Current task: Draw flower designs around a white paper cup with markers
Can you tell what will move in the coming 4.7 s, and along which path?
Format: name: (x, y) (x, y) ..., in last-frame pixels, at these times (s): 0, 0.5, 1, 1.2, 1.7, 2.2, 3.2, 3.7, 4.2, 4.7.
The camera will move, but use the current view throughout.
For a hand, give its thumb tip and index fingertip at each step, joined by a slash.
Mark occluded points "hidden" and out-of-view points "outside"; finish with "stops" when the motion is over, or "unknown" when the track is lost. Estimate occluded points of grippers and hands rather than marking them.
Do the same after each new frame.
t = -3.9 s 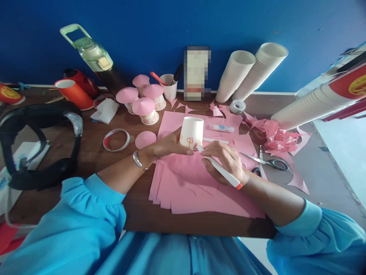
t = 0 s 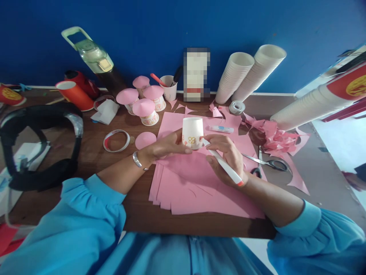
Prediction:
white marker with orange end: (225, 166) (222, 176) (221, 174) stops
right hand: (206, 156)/(205, 149) (204, 161)/(199, 160) (203, 158)/(199, 160) (203, 158)/(199, 159) (204, 158)/(200, 158) (204, 158)/(199, 158) (204, 159)/(201, 161) (204, 157)/(201, 158) stops

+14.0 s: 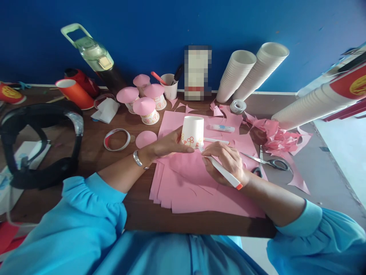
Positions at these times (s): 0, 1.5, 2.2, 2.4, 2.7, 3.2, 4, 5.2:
left hand: (198, 152)/(203, 138) (196, 154)/(200, 135) (198, 152)/(203, 137) (196, 152)/(202, 134) (195, 150)/(203, 131) (197, 154)/(203, 135) (195, 151)/(202, 130) (195, 154)/(201, 141)

